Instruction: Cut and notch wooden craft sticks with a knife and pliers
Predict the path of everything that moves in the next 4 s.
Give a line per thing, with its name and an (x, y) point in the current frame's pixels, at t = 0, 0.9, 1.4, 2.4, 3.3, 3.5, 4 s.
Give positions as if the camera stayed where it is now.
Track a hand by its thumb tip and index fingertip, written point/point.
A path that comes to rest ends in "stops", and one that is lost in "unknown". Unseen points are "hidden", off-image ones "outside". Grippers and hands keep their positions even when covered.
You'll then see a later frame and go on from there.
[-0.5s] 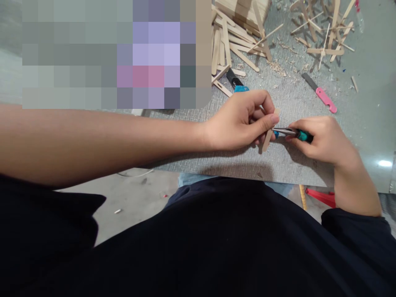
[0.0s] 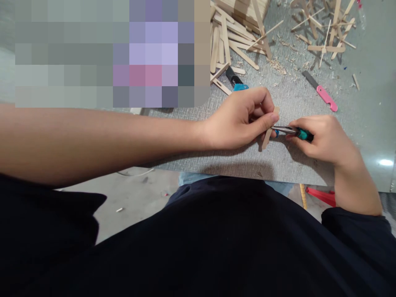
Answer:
wooden craft stick: (270, 130) (268, 130) (269, 127) (269, 126) (274, 119) stops
left hand: (281, 122)/(272, 120) (284, 121)/(267, 121) (287, 113)/(265, 112) (283, 117)/(267, 115) (272, 135)/(275, 118) (276, 135)/(279, 119) (281, 138)/(282, 124)

